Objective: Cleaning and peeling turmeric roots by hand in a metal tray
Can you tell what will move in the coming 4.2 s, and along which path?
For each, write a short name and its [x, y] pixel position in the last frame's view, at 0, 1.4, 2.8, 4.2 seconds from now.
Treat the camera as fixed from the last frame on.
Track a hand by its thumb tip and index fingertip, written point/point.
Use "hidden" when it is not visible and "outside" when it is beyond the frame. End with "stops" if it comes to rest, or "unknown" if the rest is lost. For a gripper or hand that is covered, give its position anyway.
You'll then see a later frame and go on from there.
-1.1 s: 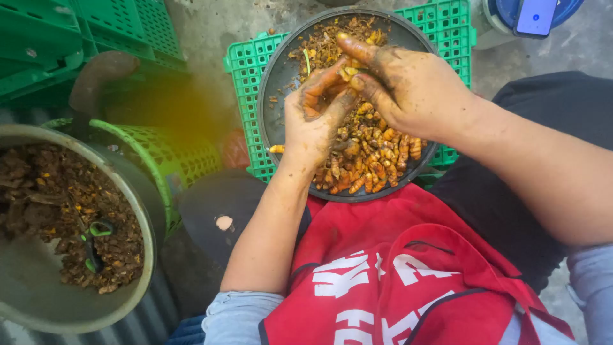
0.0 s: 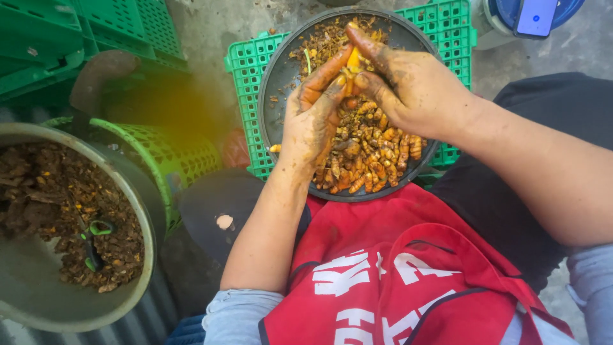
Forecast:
peeled yellow turmeric root: [353, 63] [348, 82] stops
left hand: [343, 90]/[345, 54] [340, 83]/[341, 61] [347, 87]/[347, 71] [341, 82]/[340, 73]
right hand: [362, 80]/[351, 27] [351, 112]/[382, 85] [350, 131]/[380, 89] [351, 119]/[392, 94]

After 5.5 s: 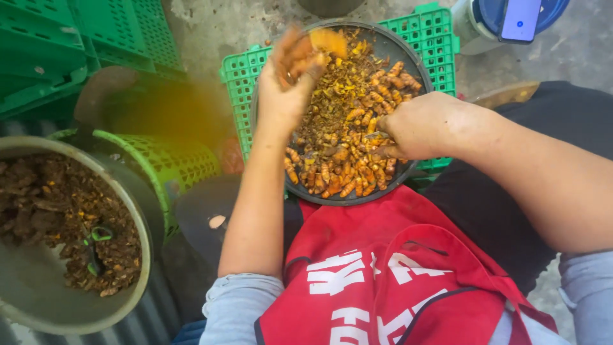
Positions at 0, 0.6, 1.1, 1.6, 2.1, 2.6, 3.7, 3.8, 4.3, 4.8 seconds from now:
wooden-handled knife: [460, 109] [464, 111] [416, 129] [343, 113] [284, 131] [352, 123] [427, 127] [426, 125] [364, 124] [351, 127]
left hand: [323, 65]/[296, 29] [320, 102]/[313, 65] [342, 156]/[331, 103] [362, 151]/[359, 160] [298, 150]/[293, 160] [360, 167]/[347, 165] [346, 101]/[349, 103] [323, 102]/[331, 102] [320, 91]/[347, 79] [315, 83]/[341, 75]
right hand: [375, 153]/[397, 133] [381, 154]/[401, 128] [387, 115]/[392, 113] [324, 117]/[332, 77] [373, 84]/[370, 92] [343, 111]/[336, 93] [417, 120]/[404, 83] [414, 118]/[404, 76] [373, 138]/[346, 99] [356, 138]/[337, 104]

